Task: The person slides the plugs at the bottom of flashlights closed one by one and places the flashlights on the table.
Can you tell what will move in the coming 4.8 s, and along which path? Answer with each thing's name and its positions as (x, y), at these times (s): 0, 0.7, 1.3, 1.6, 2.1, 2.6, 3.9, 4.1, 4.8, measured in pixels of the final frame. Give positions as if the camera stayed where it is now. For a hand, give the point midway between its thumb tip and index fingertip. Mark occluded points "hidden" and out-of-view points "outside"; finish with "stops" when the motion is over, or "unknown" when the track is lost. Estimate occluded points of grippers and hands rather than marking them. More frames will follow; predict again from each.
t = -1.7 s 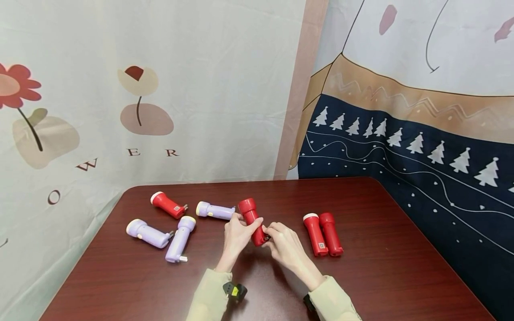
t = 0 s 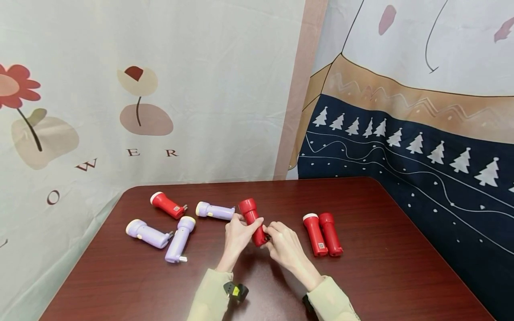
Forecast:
red flashlight: (254, 222) (254, 223) (254, 223) (254, 224) (260, 225) (280, 231) (299, 236) stops
left hand: (246, 220) (247, 221) (247, 222) (247, 222) (254, 223) (275, 228) (292, 233) (290, 234) (252, 214)
right hand: (257, 239) (257, 239) (258, 240) (258, 239) (262, 241) (304, 227) (309, 234) stops

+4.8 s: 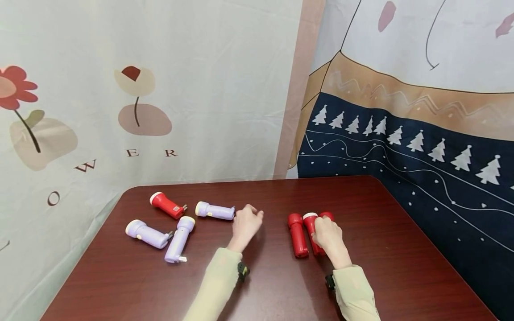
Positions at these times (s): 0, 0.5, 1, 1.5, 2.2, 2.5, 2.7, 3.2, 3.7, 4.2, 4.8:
lavender flashlight: (180, 239) (180, 239) (180, 239) (180, 238) (182, 238) (186, 236) (190, 233) (208, 225) (226, 219) (239, 219) (246, 219)
left hand: (252, 213) (191, 216) (171, 231) (168, 236) (173, 240) (177, 239) (182, 235) (202, 226) (218, 220) (231, 218) (239, 219)
right hand: (309, 234) (308, 234) (309, 234) (308, 234) (309, 234) (308, 233) (308, 233) (307, 224) (291, 220) (269, 226) (254, 236)

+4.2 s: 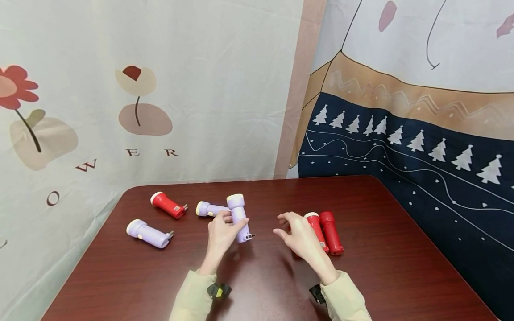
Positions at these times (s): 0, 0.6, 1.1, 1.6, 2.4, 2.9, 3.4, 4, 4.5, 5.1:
lavender flashlight: (240, 218) (247, 219) (249, 219) stops
left hand: (232, 218) (240, 219) (242, 219) stops
right hand: (269, 226) (255, 235) (252, 237) (252, 235) (253, 234) stops

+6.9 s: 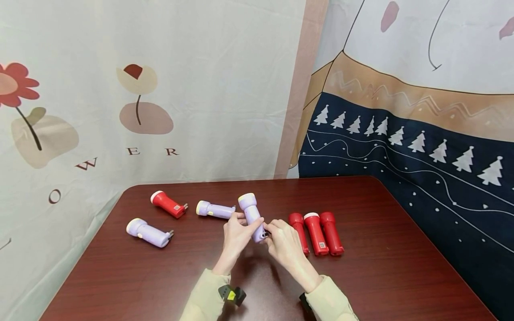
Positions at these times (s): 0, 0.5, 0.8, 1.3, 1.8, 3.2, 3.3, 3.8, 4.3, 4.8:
lavender flashlight: (253, 218) (253, 218) (253, 218) (253, 218) (254, 219) (263, 229) (266, 232) (278, 238) (284, 238) (285, 238)
right hand: (256, 232) (258, 232) (258, 233) (259, 233) (256, 237) (286, 237) stops

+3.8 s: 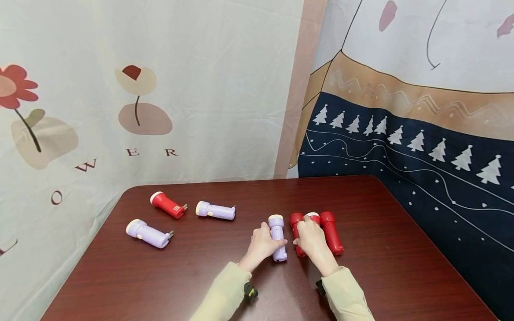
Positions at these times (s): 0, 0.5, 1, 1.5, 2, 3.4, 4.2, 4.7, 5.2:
left hand: (272, 238) (278, 239) (277, 236) (277, 236) (275, 236) (197, 210) (139, 222) (136, 233) (144, 235)

